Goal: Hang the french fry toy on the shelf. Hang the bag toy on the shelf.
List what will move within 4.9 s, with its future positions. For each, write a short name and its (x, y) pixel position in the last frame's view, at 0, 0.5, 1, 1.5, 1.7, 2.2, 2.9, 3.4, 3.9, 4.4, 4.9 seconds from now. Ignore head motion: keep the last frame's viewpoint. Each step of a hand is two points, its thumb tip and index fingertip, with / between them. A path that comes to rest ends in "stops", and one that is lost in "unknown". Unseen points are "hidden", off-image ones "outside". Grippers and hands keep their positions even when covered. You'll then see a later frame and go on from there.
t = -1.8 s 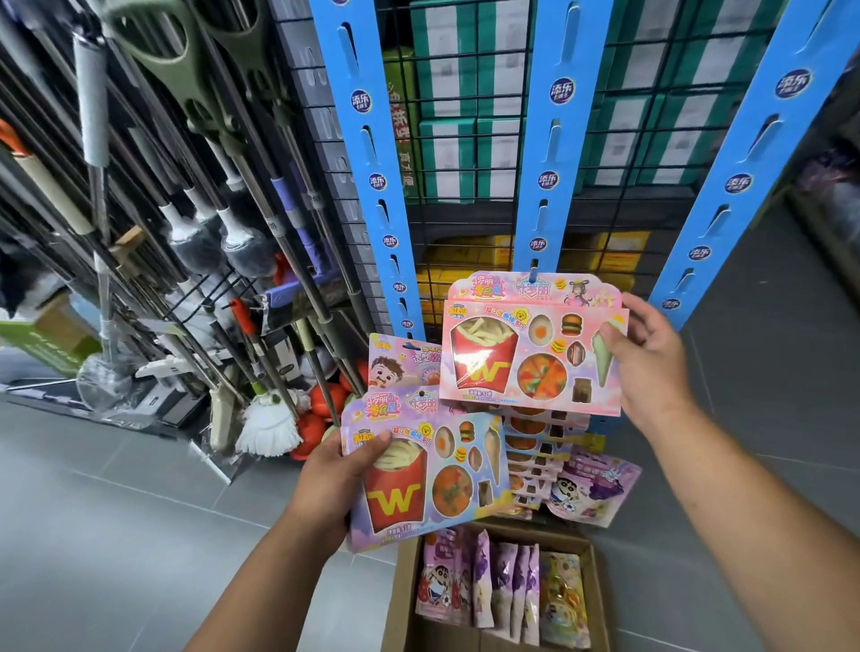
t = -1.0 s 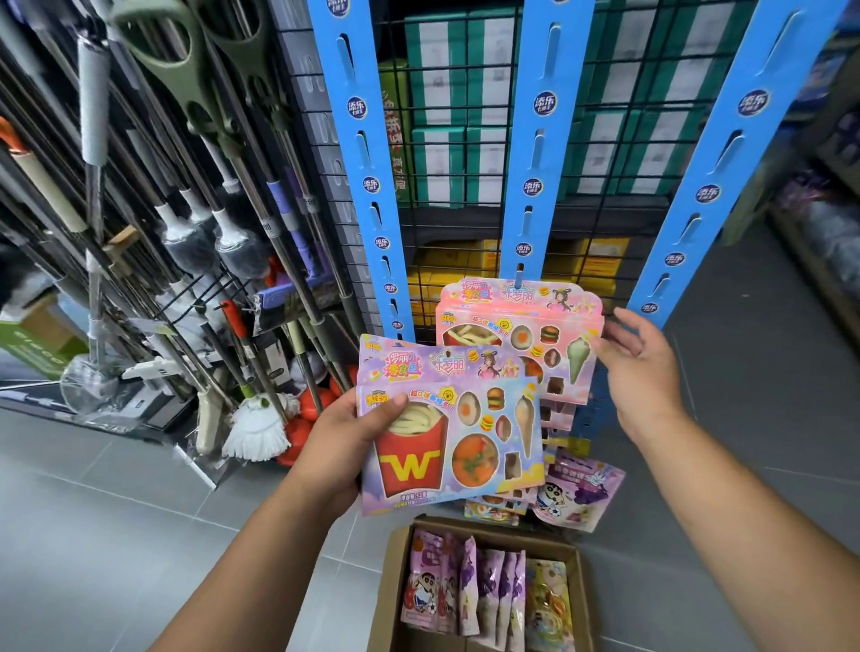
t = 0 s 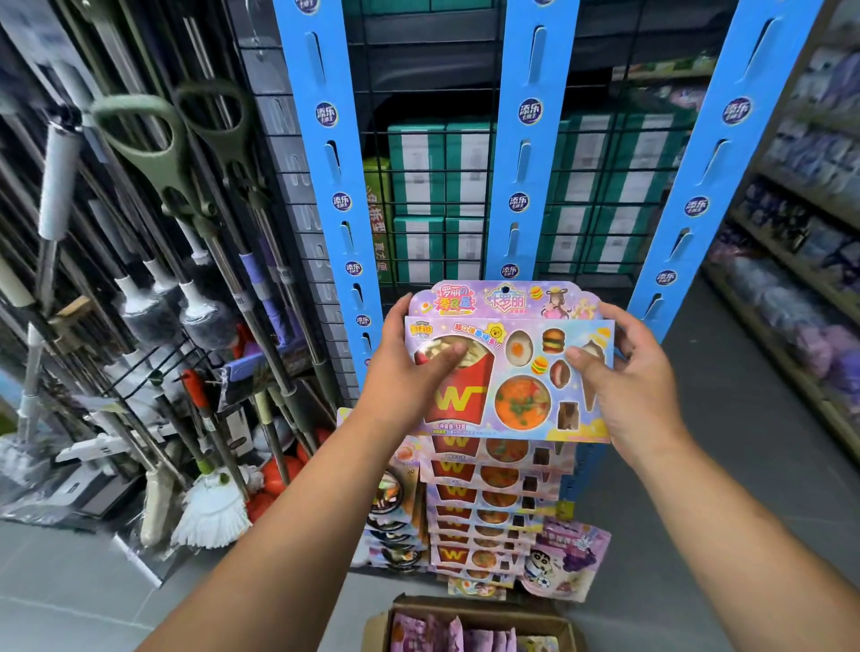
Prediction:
pink cartoon candy pouch: (456, 636) (456, 636) (456, 636) (456, 636) (456, 636) (456, 636) (456, 636) outside outside outside outside
left hand: (461, 341)/(417, 296) (461, 341)/(420, 298) (464, 368)/(417, 314) (485, 445)/(434, 381) (509, 533)/(469, 459) outside/(456, 597) outside outside outside outside outside
right hand: (569, 349)/(590, 310) (567, 350)/(590, 316) (563, 371)/(585, 333) (571, 447)/(599, 391) (566, 517)/(587, 464) outside/(548, 629) outside outside outside outside outside

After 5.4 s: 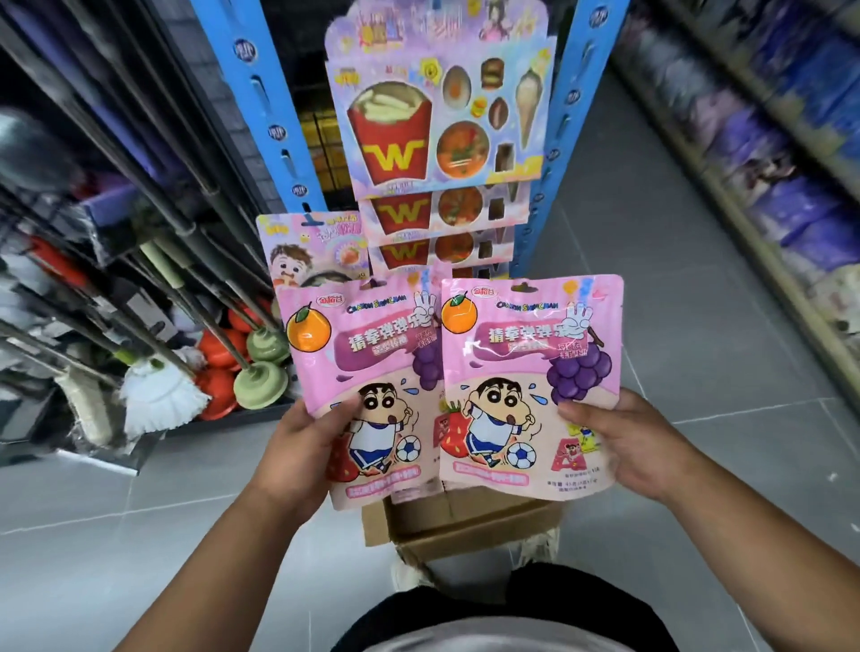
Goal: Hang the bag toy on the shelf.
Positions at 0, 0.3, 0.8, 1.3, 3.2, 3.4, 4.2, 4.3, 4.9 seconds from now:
pink cartoon candy pouch: (529, 387) (543, 386) (632, 360) (637, 344) (542, 304) (541, 305) (533, 307) (533, 306) (558, 271)
pink cartoon candy pouch: (365, 387) (364, 380) (660, 315) (651, 303) (503, 397) (502, 399) (508, 389) (508, 386) (527, 351)
left hand: (356, 401)/(366, 387) (359, 387)/(369, 372) (447, 398)/(449, 394) (485, 412)/(486, 409) (498, 392)/(477, 414) (504, 404)/(482, 410) (488, 407)/(478, 399) (489, 402)/(477, 392) (511, 355)/(512, 351)
right hand: (575, 440)/(543, 399) (593, 443)/(556, 396) (663, 397)/(607, 376) (659, 368)/(612, 369) (556, 324)/(538, 313) (553, 324)/(535, 313) (540, 325)/(532, 317) (539, 323)/(537, 314) (566, 338)/(549, 328)

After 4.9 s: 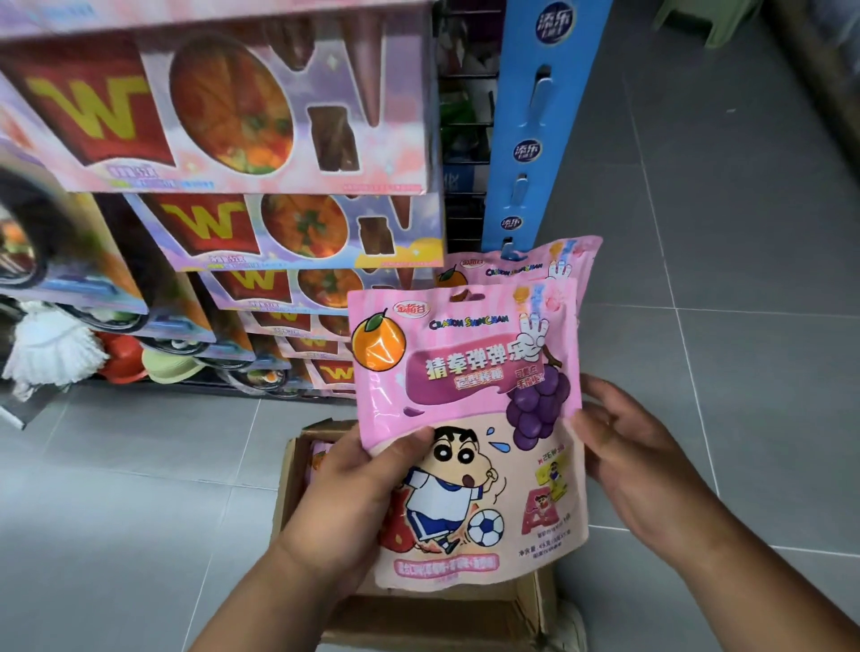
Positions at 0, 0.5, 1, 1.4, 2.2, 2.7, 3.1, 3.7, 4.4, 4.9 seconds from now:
pink cartoon candy pouch: (470, 433) (561, 404) (536, 329) (519, 331) (528, 329) (528, 323) (527, 335) (517, 324) (546, 271) (546, 271)
left hand: (431, 435)/(444, 422) (532, 401)/(532, 391) (508, 332)/(497, 317) (481, 322)/(476, 310) (476, 328)/(476, 313) (476, 313)/(480, 306) (468, 318)/(478, 313) (467, 350)/(467, 347) (401, 488)/(383, 465) (392, 533)/(375, 515)
right hand: (566, 432)/(548, 385) (630, 446)/(611, 393) (617, 364)/(604, 313) (575, 350)/(580, 313) (580, 352)/(579, 308) (579, 344)/(583, 307) (573, 348)/(576, 314) (555, 380)/(563, 342) (461, 510)/(481, 460) (419, 545)/(435, 511)

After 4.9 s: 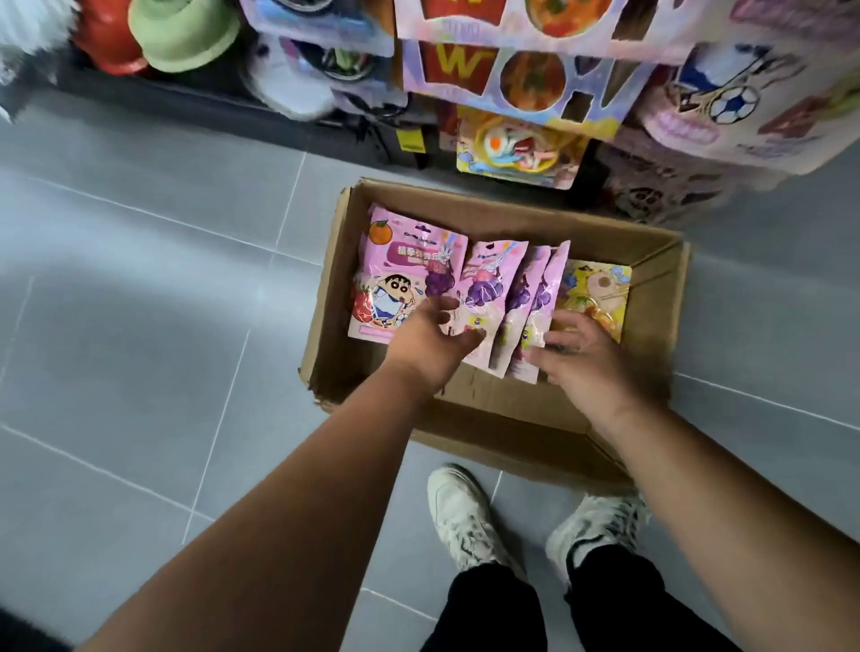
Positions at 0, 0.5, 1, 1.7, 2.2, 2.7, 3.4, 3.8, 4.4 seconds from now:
pink cartoon candy pouch: (484, 298) (478, 303) (477, 300) (500, 313) (583, 319) hidden hidden hidden hidden
pink cartoon candy pouch: (406, 276) (413, 277) (417, 283) (398, 297) (296, 331) hidden hidden hidden hidden
left hand: (486, 327)/(459, 302) (415, 303)/(369, 269) (417, 297)/(382, 275) (391, 312)/(386, 301) (291, 380)/(293, 342) unknown
right hand: (519, 351)/(544, 316) (458, 322)/(509, 284) (456, 302)/(490, 292) (497, 334)/(515, 300) (690, 444)/(598, 323) unknown

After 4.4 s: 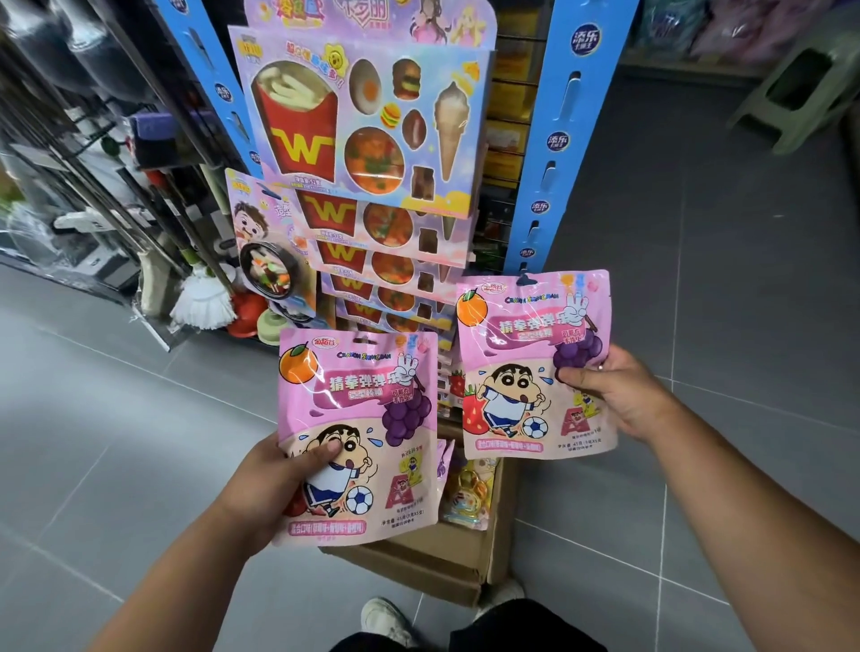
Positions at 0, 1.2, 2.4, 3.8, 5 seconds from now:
pink cartoon candy pouch: (536, 364) (525, 354) (489, 388) stops
pink cartoon candy pouch: (357, 436) (382, 443) (438, 415) (542, 329) (527, 333)
left hand: (353, 443)/(344, 438) (374, 455)/(364, 451) (418, 432)/(416, 423) (512, 326)/(487, 308) (501, 360)/(463, 324)
right hand: (557, 380)/(558, 357) (538, 363)/(541, 340) (562, 357)/(559, 354) (573, 346)/(586, 315) (551, 365)/(565, 342)

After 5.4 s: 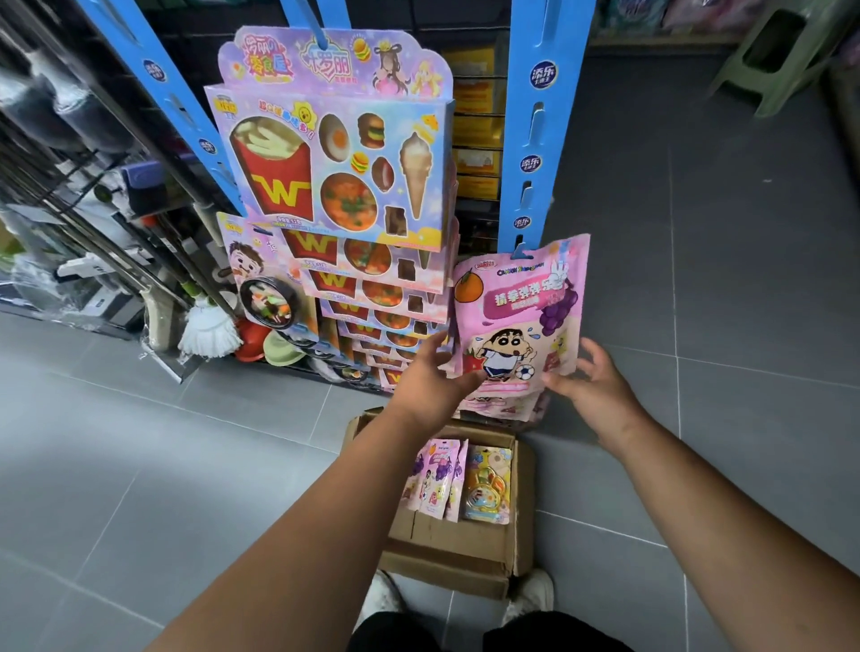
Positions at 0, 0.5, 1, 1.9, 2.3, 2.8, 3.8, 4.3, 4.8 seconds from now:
pink cartoon candy pouch: (437, 477) (437, 477) (437, 477) (434, 472) (436, 472) (437, 477) (413, 461) (446, 438) (541, 378)
pink cartoon candy pouch: (415, 477) (415, 477) (415, 477) (395, 463) (407, 463) (392, 465) (297, 448) (282, 421) (351, 397)
left hand: (486, 372)/(446, 329) (376, 430)/(366, 397) (359, 467)/(351, 446) (393, 472)/(378, 456) (403, 475)/(397, 464) (388, 475)/(386, 463) (272, 466)/(286, 455) (225, 436)/(261, 425) (298, 397)/(328, 389)
right hand: (538, 376)/(566, 340) (439, 449)/(456, 414) (392, 488)/(411, 466) (421, 478)/(453, 466) (426, 480)/(439, 475) (428, 489)/(436, 481) (409, 492)/(415, 469) (435, 470)/(441, 444) (549, 416)/(554, 392)

